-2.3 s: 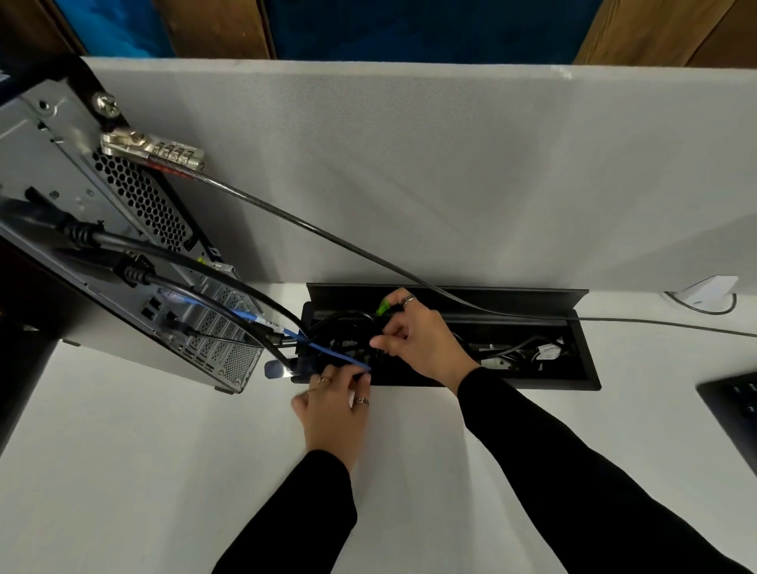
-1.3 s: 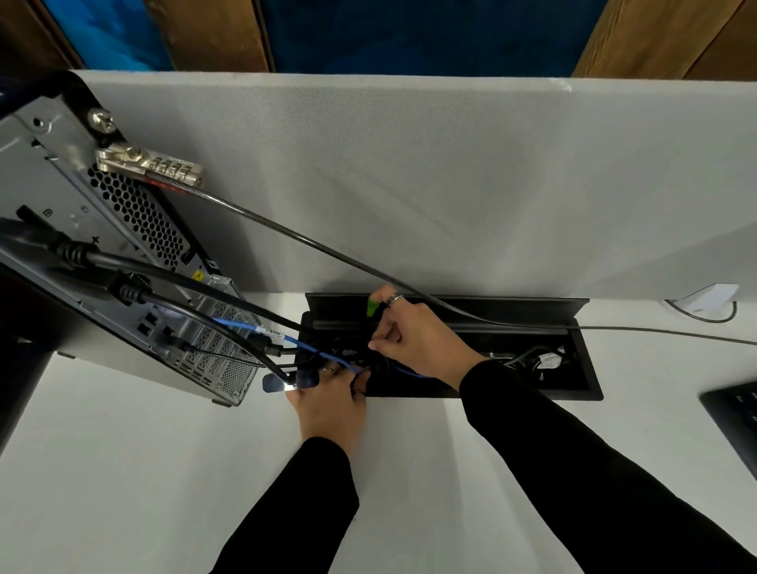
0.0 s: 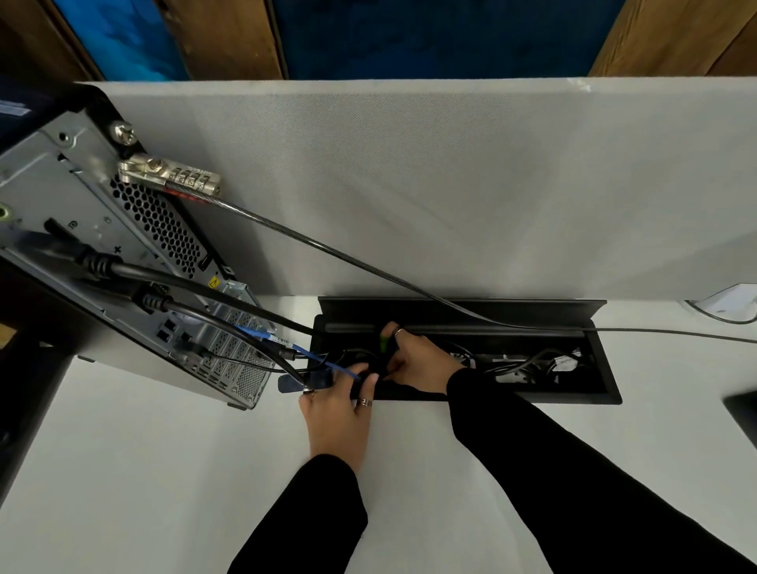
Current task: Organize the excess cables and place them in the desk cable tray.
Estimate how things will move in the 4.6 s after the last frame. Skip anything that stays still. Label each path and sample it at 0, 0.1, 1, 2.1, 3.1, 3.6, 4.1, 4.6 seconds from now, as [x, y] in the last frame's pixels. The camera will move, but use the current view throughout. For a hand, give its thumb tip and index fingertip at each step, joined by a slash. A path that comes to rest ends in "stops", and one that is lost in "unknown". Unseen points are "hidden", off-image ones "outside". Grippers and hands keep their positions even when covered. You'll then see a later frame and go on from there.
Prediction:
coiled black cable with green tie: [378, 355] [378, 357] [428, 352] [445, 366] [456, 361] [456, 364] [453, 365] [462, 374]
left hand: [373, 371]/[366, 366] [374, 364]/[365, 357] [376, 375]/[367, 370] [439, 374]/[427, 383] [443, 366]/[432, 334] [443, 370]/[425, 354] [444, 370]/[426, 376] [467, 397]/[457, 377]
right hand: [384, 376]/[380, 341] [386, 376]/[378, 345] [435, 351]/[432, 347] [443, 371]/[437, 367] [470, 339]/[484, 355] [472, 353]/[482, 353] [462, 375]/[464, 371] [471, 378]/[469, 356]

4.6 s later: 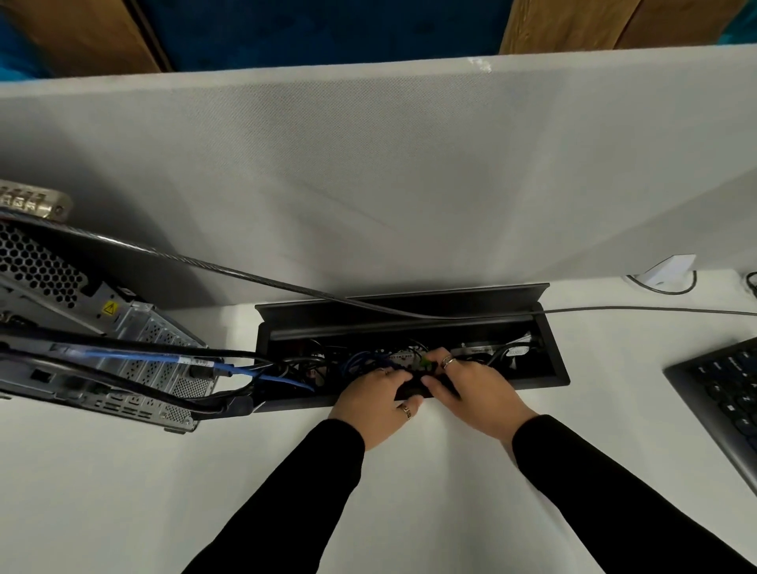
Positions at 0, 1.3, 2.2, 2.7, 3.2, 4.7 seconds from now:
coiled black cable with green tie: [414, 369] [431, 364] [415, 357] [397, 366] [397, 366] hidden
left hand: [420, 393]/[412, 372] [458, 389]/[442, 374] [432, 368]/[405, 350] [387, 431]/[389, 407] [347, 450]/[338, 398] [206, 413]/[201, 389]
right hand: [422, 373]/[421, 349] [481, 365]/[485, 368] [423, 352]/[423, 343] [419, 372]/[415, 371] [399, 424]/[394, 398] [276, 383]/[282, 343]

